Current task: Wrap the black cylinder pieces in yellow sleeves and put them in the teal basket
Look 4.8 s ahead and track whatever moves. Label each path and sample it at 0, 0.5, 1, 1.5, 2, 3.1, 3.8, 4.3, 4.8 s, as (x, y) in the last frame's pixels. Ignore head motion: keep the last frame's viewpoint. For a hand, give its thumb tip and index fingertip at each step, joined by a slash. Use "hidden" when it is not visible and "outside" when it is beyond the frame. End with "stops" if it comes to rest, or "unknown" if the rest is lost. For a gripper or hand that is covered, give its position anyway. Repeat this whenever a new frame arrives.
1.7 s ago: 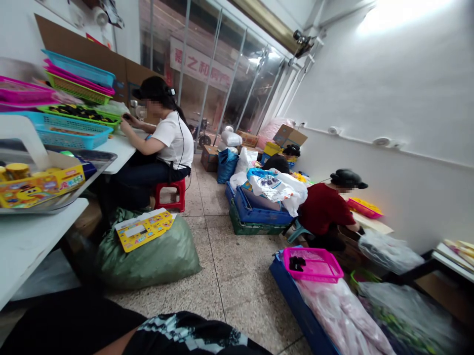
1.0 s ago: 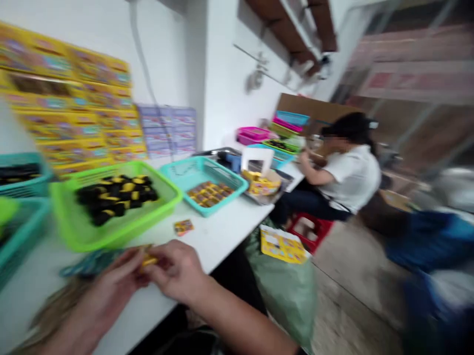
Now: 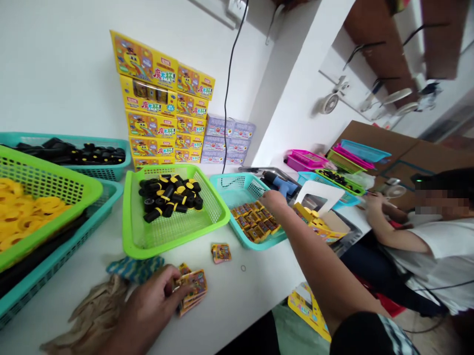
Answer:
black cylinder with yellow cap: hidden hidden hidden hidden hidden hidden hidden (197, 238) (197, 287)
yellow printed sleeve: hidden hidden (187, 281) (188, 276) (180, 280) (178, 274) (177, 279) (183, 282) (187, 292)
left hand: (186, 282)/(179, 285) (180, 280)/(178, 288) (191, 301)/(182, 283) (183, 276)/(182, 279) (180, 276)/(176, 290) (174, 266)/(171, 280) (186, 277)/(172, 291) (184, 282)/(178, 288) (194, 302)/(188, 305)
right hand: (258, 198)/(262, 200) (205, 281)/(207, 285) (196, 271)/(200, 274) (198, 270)/(202, 275) (201, 207)/(203, 208) (202, 266)/(207, 264) (195, 212)/(197, 205) (186, 236)/(196, 227) (186, 291)/(209, 268)

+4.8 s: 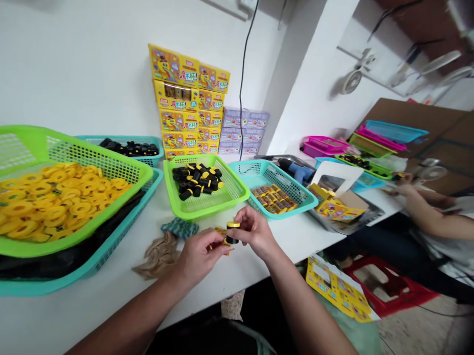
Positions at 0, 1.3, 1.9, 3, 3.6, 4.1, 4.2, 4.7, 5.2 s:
black cylinder with yellow cap: (233, 233) (234, 233) (237, 233) (235, 256) (249, 247) (244, 240) (242, 240) (239, 241) (241, 236)
yellow printed sleeve: (224, 240) (228, 251) (231, 252) (225, 254) (229, 245) (235, 257) stops
left hand: (230, 246)/(225, 248) (230, 244)/(228, 241) (233, 244)/(232, 248) (233, 243)/(232, 246) (233, 243)/(226, 246) (239, 253)/(232, 257) (238, 251)/(231, 255) (237, 250)/(234, 253) (237, 248)/(238, 250)
right hand: (226, 233)/(239, 223) (227, 229)/(239, 226) (237, 226)/(246, 227) (229, 260)/(232, 253) (245, 242)/(245, 239) (241, 235)/(245, 231) (240, 234)/(245, 230) (235, 235)/(243, 233) (244, 229)/(251, 232)

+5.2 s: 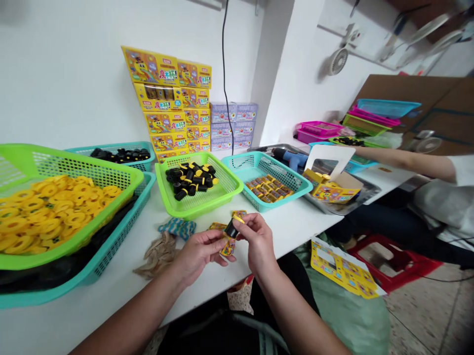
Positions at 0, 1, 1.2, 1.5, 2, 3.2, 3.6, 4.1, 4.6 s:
black cylinder with yellow cap: (234, 227) (229, 231) (230, 230) (240, 225) (230, 245) (245, 230) (239, 230) (235, 234) (233, 232)
yellow printed sleeve: (227, 247) (218, 247) (218, 250) (218, 247) (216, 244) (232, 242) (228, 243) (226, 247) (223, 248)
left hand: (230, 238)/(233, 241) (223, 231)/(221, 242) (224, 233)/(223, 244) (225, 230)/(226, 238) (223, 229)/(224, 236) (232, 239)/(233, 245) (233, 241)/(231, 249) (234, 245)/(231, 252) (230, 241)/(232, 244)
right hand: (236, 220)/(244, 222) (227, 226)/(238, 226) (227, 228)/(237, 227) (237, 220)/(245, 218) (223, 240)/(227, 235) (244, 223)/(244, 219) (237, 225)/(241, 221) (233, 227)/(238, 226) (233, 229)/(240, 228)

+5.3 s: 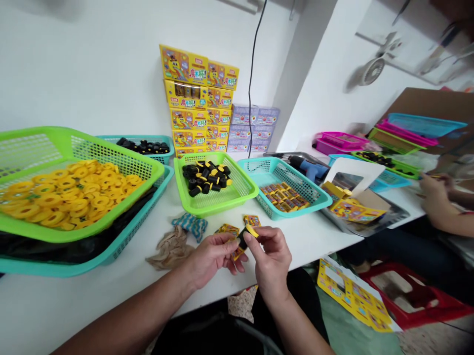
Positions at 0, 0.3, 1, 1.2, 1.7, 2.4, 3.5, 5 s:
black cylinder with yellow cap: (247, 237) (247, 235) (247, 236) (246, 235) (246, 235) (240, 260) (254, 239) (245, 240)
yellow printed sleeve: (237, 253) (238, 253) (236, 252) (235, 252) (235, 252) (228, 242) (243, 255) (242, 258)
left hand: (239, 242)/(243, 247) (240, 241)/(242, 251) (242, 241)/(243, 244) (242, 242)/(237, 242) (243, 242)/(237, 247) (239, 235)/(238, 241) (247, 250)/(243, 251) (246, 252)/(249, 251)
right hand: (248, 235)/(256, 234) (247, 237)/(257, 234) (249, 230)/(258, 232) (249, 229)/(253, 232) (250, 227)/(253, 233) (236, 252)/(235, 249) (255, 233)/(252, 226) (241, 235)/(249, 241)

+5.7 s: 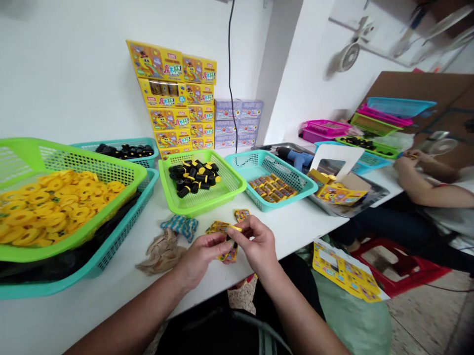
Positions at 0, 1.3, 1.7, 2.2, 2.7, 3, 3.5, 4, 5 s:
black cylinder with yellow cap: (232, 235) (230, 239) (228, 240) (232, 241) (227, 237) (226, 240) (227, 233) (219, 232) (215, 235)
yellow printed sleeve: (229, 250) (226, 249) (223, 251) (227, 253) (222, 245) (221, 248) (224, 231) (217, 229) (214, 231)
left hand: (232, 242)/(234, 247) (231, 240)/(231, 242) (229, 243)/(225, 244) (235, 251)/(226, 250) (224, 237)/(228, 236) (223, 231)/(225, 238) (219, 225)/(221, 230) (216, 221)/(222, 225) (214, 221)/(217, 226)
right hand: (230, 229)/(237, 235) (230, 230)/(237, 235) (231, 234)/(239, 233) (230, 234)/(232, 237) (227, 238)/(221, 227) (226, 244)/(223, 233) (225, 240)/(227, 229) (220, 244)/(221, 224) (218, 239)/(213, 228)

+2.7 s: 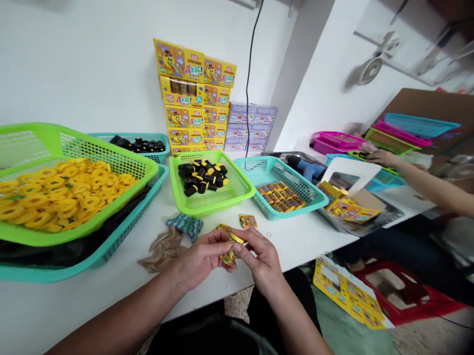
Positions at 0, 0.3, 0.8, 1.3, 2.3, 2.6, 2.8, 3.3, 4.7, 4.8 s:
black cylinder with yellow cap: (234, 244) (233, 247) (235, 239) (226, 237) (222, 240) (224, 239) (225, 239) (224, 241) hidden hidden
yellow printed sleeve: (229, 251) (227, 254) (231, 237) (224, 234) (221, 235) (223, 233) (225, 234) (223, 236) hidden hidden
stack of yellow printed sleeves: (223, 229) (223, 229) hidden hidden hidden hidden hidden hidden (225, 239) (226, 237)
left hand: (232, 244)/(235, 242) (231, 237)/(232, 244) (227, 231)/(228, 236) (224, 226)/(229, 229) (221, 225)/(224, 230) (223, 227)/(226, 233) (225, 229)/(227, 234) (225, 237)/(225, 229) (219, 228)/(208, 235) (223, 233)/(214, 236)
right hand: (234, 245)/(229, 232) (233, 251)/(231, 239) (232, 246)/(235, 235) (226, 250)/(230, 229) (225, 245)/(221, 232) (228, 246)/(224, 234) (231, 244)/(227, 237) (217, 251)/(225, 233) (241, 231)/(242, 236) (239, 233)/(240, 237)

